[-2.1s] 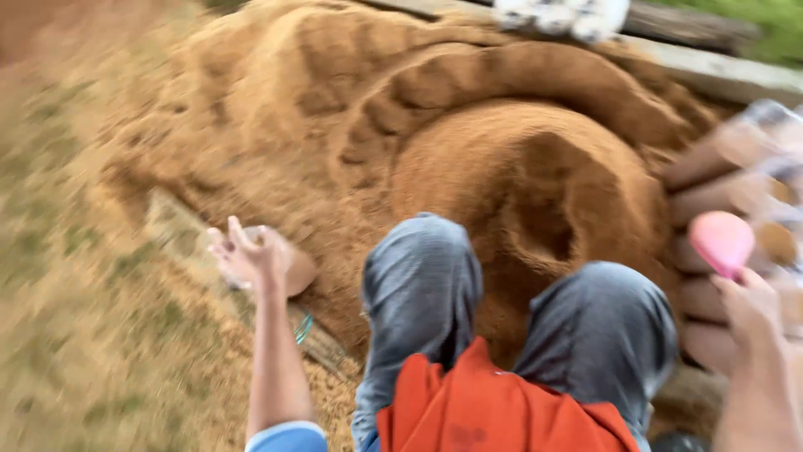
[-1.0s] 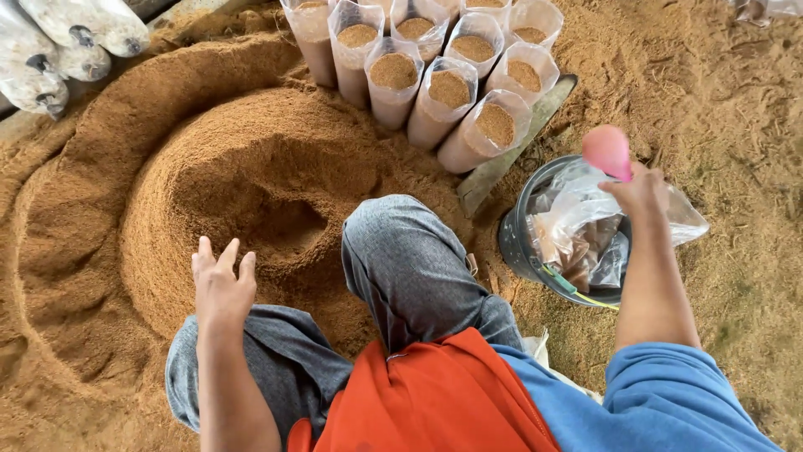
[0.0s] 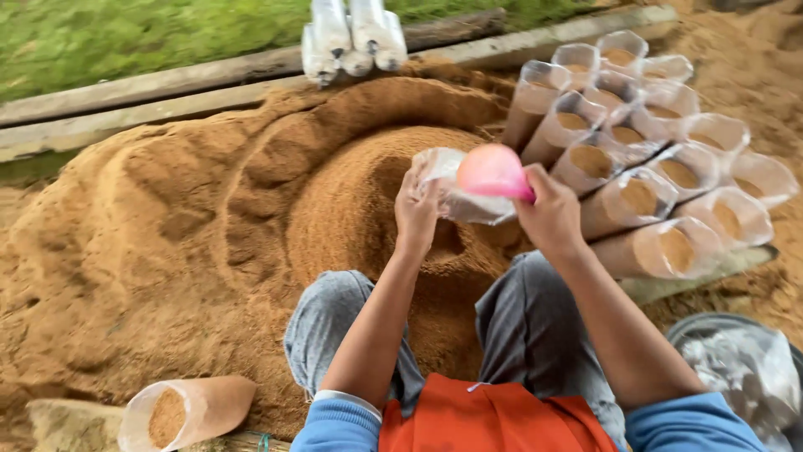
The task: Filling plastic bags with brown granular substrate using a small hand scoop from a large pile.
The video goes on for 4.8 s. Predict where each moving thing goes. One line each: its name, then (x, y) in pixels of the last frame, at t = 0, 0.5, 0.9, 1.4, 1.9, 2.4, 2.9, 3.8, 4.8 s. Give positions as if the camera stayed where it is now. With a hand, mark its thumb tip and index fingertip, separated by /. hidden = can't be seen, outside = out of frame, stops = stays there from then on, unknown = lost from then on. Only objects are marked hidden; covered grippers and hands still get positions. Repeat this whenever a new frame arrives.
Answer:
pink plastic scoop: (497, 175) (500, 155) (500, 159) (450, 136) (420, 157) (431, 214) (470, 240) (425, 205) (492, 267)
clear plastic bag: (459, 191) (434, 202) (441, 204) (440, 193) (353, 174) (351, 175) (372, 195) (371, 215) (374, 205)
left hand: (440, 179)/(423, 160) (420, 202)/(424, 209) (398, 189)/(407, 190) (422, 201)/(429, 172) (360, 190)/(344, 174) (362, 191)/(351, 171) (387, 208)/(382, 189) (405, 219)/(401, 199) (403, 208)/(396, 196)
right hand: (519, 190)/(525, 183) (483, 187)/(481, 183) (473, 177)/(475, 184) (456, 167)/(457, 170) (440, 169)/(431, 156) (453, 216)/(438, 210) (475, 248)/(472, 244) (442, 212)/(435, 211) (492, 269)/(489, 266)

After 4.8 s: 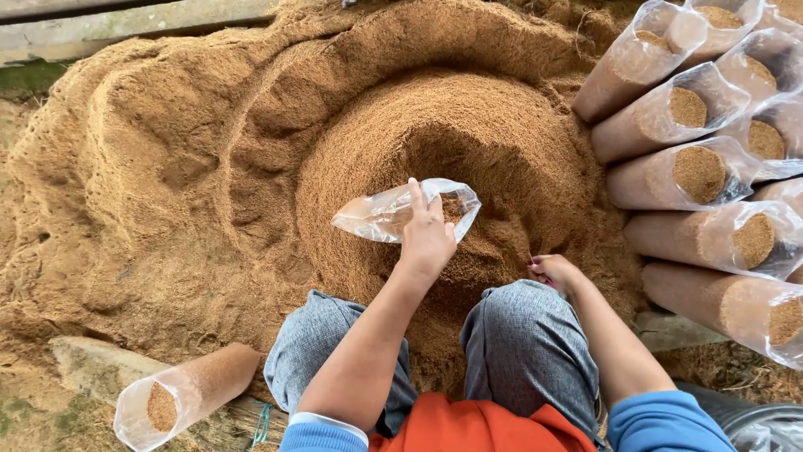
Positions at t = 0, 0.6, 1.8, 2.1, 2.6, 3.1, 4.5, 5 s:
pink plastic scoop: (532, 262) (512, 218) (513, 264) (505, 238) (490, 211) (507, 183) (508, 230) (480, 204)
left hand: (443, 225)/(437, 201) (447, 236)/(444, 202) (435, 222)/(430, 196) (432, 227)/(430, 197) (446, 230)/(447, 192) (429, 221)/(422, 178) (434, 222)/(431, 183) (440, 224)/(437, 181)
right hand: (531, 266)/(528, 259) (543, 242)/(530, 238) (515, 268)/(514, 263) (527, 261)/(524, 255) (522, 229)/(513, 225) (532, 208)/(532, 191) (530, 257)/(523, 247) (506, 230)/(498, 223)

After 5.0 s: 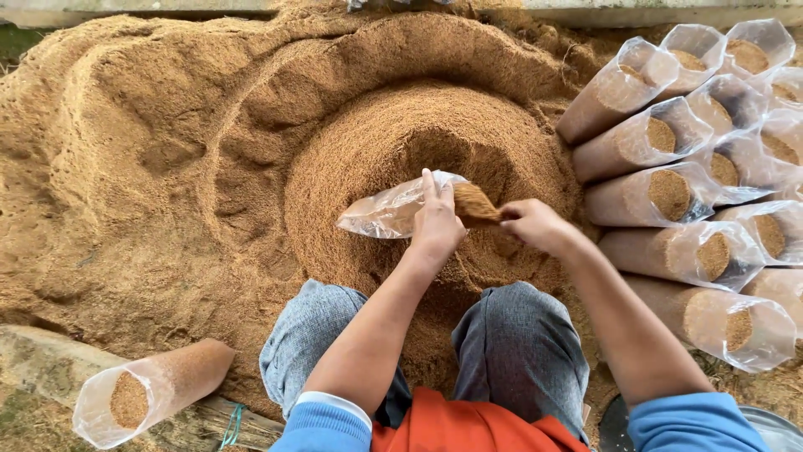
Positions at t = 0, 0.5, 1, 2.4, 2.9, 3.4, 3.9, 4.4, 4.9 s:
pink plastic scoop: (479, 206) (514, 205) (497, 271) (483, 188) (528, 245) (496, 240) (498, 195) (496, 178) (531, 232)
clear plastic bag: (401, 207) (411, 205) (417, 203) (408, 204) (429, 198) (422, 203) (409, 205) (446, 198) (461, 227)
left hand: (446, 220)/(445, 178) (442, 212)/(423, 163) (446, 214)/(432, 166) (439, 213)/(428, 167) (440, 211)/(429, 163) (440, 216)/(434, 169) (449, 213)/(439, 167) (460, 204)/(445, 158) (453, 234)/(434, 187)
right hand: (503, 232)/(495, 226) (535, 237)/(533, 222) (499, 278)/(500, 271) (509, 207)/(507, 196) (532, 261)/(533, 256) (515, 256)/(510, 247) (537, 209)/(527, 211) (535, 193)/(531, 182) (546, 212)/(556, 199)

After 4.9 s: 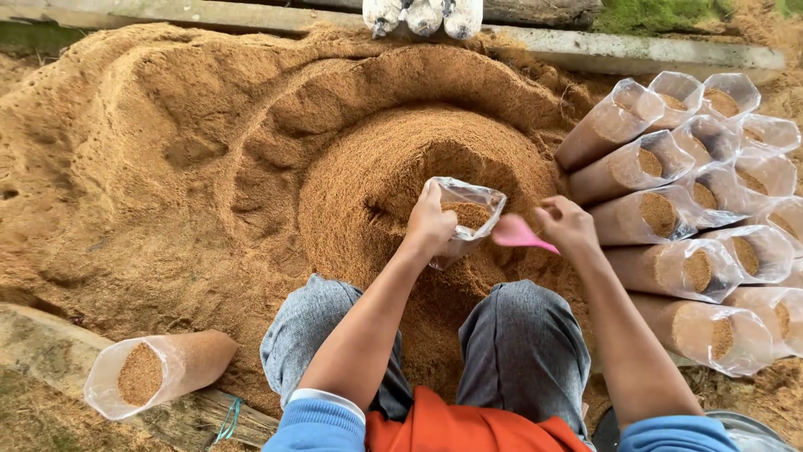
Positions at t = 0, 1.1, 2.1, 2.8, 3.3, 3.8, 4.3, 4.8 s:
pink plastic scoop: (519, 234) hidden (508, 248) stops
left hand: (456, 220)/(439, 181) (443, 244)/(434, 204) (434, 238)/(435, 205) (426, 231)/(434, 199) (435, 232)/(438, 198) (431, 231)/(438, 197) (433, 226)/(432, 195) (425, 218)/(425, 203)
right hand: (534, 215)/(541, 205) (458, 226)/(461, 221) (466, 251)/(470, 255) (470, 253)/(473, 263) (466, 241)/(468, 255) (438, 202)/(438, 224) (469, 215)/(480, 201) (487, 207)/(489, 203)

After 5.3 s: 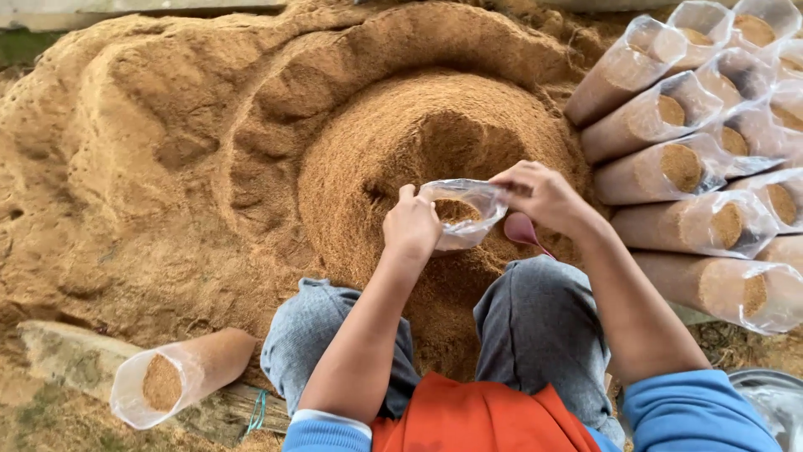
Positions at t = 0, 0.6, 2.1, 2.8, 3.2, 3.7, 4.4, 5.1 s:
pink plastic scoop: (523, 231) (511, 241) (497, 193) (475, 174) (489, 166) (526, 250) (508, 201) (467, 188)
left hand: (428, 209)/(431, 197) (477, 245)/(462, 245) (422, 251)/(431, 239) (434, 229)/(437, 222) (421, 238)/(425, 229) (410, 239)/(431, 229) (415, 249)/(425, 238) (429, 230)/(435, 233)
right hand: (497, 199)/(492, 186) (526, 257)/(531, 250) (515, 215)/(511, 209) (516, 198)/(506, 187) (522, 201)/(515, 182) (535, 261)/(538, 261) (535, 223)/(527, 219) (509, 208)/(501, 192)

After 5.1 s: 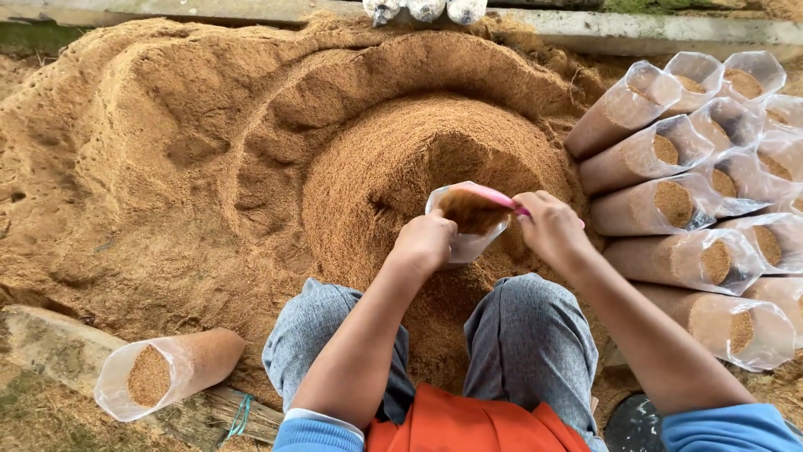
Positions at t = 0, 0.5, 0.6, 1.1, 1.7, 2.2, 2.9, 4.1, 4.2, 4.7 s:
pink plastic scoop: (483, 200) (546, 227) (556, 256) (494, 243) (515, 207) (489, 191) (508, 125) (493, 236) (496, 231) (522, 185)
left hand: (444, 237)/(448, 240) (443, 249)/(448, 242) (446, 250)/(451, 243) (452, 251)/(455, 249) (447, 252)/(456, 254) (460, 247)/(470, 246) (441, 254)/(447, 254) (441, 249)/(445, 252) (442, 249)/(445, 253) (447, 247)/(452, 249)
right hand: (521, 222)/(514, 206) (564, 258)/(566, 248) (568, 276)/(572, 270) (506, 268)/(503, 262) (543, 230)/(538, 223) (529, 217)/(520, 205) (531, 147)/(526, 134) (508, 262)/(506, 253) (514, 257)/(510, 248) (554, 211)/(543, 200)

